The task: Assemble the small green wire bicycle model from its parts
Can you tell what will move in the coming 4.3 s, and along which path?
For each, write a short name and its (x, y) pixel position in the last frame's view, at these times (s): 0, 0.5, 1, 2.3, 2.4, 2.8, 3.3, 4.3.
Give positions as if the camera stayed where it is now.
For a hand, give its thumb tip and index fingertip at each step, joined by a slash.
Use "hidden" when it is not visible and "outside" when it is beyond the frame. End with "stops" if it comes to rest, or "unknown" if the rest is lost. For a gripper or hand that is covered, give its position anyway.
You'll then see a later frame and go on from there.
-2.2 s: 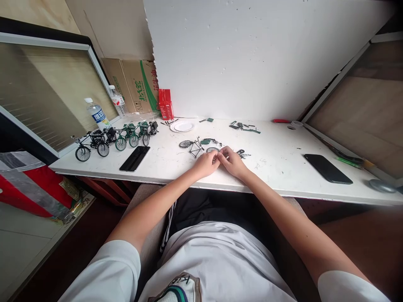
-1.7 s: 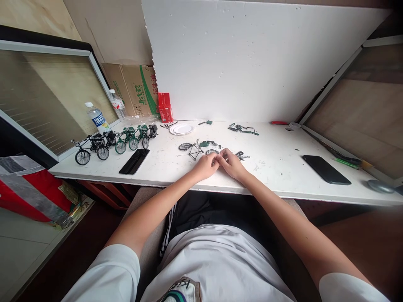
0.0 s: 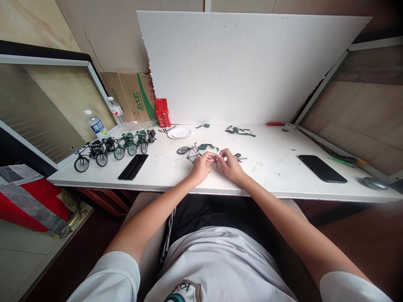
left hand: (213, 159)/(217, 158) (216, 158)/(211, 156) (212, 154)/(209, 154) (213, 154)/(207, 150) (213, 154)/(207, 149) (214, 154)/(207, 150) (215, 156)/(209, 152) (215, 156)/(212, 154)
right hand: (217, 154)/(220, 158) (222, 152)/(223, 155) (224, 152)/(225, 154) (219, 153)/(223, 155) (220, 152)/(223, 154) (224, 150)/(226, 152) (223, 152)/(224, 154) (224, 150)/(225, 162)

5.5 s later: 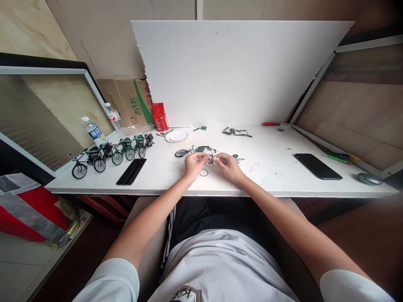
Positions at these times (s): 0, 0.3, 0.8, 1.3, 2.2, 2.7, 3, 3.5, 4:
green model bicycle frame with rear wheel: (186, 153) (186, 153) (191, 155) (191, 153) (211, 148) stops
left hand: (211, 154)/(207, 155) (210, 154)/(208, 155) (197, 154)/(192, 155) (194, 158)/(194, 159) (213, 158)/(210, 157) stops

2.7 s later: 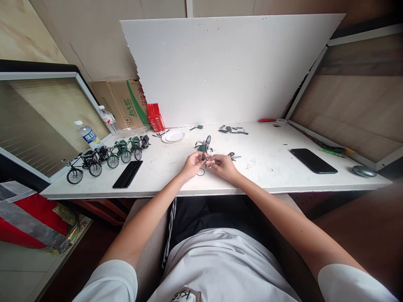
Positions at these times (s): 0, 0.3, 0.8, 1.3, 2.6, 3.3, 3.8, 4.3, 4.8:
green model bicycle frame with rear wheel: (207, 147) (206, 147) (206, 147) (206, 147) (205, 149) (203, 148) (197, 144) stops
right hand: (206, 162)/(207, 165) (206, 162)/(206, 165) (207, 162)/(206, 165) (208, 162)/(207, 165) (212, 165)/(207, 166) (208, 164)/(206, 164) (215, 152)/(213, 155) (212, 154)/(211, 156) (212, 154)/(211, 157)

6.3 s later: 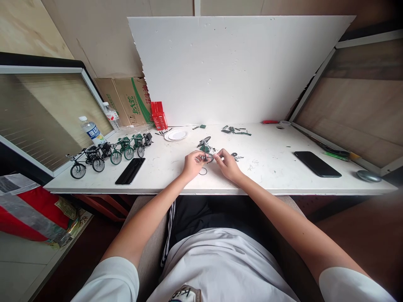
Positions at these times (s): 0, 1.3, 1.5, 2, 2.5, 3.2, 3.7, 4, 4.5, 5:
green model bicycle frame with rear wheel: (205, 146) (207, 148) (207, 148) (208, 149) (214, 152) stops

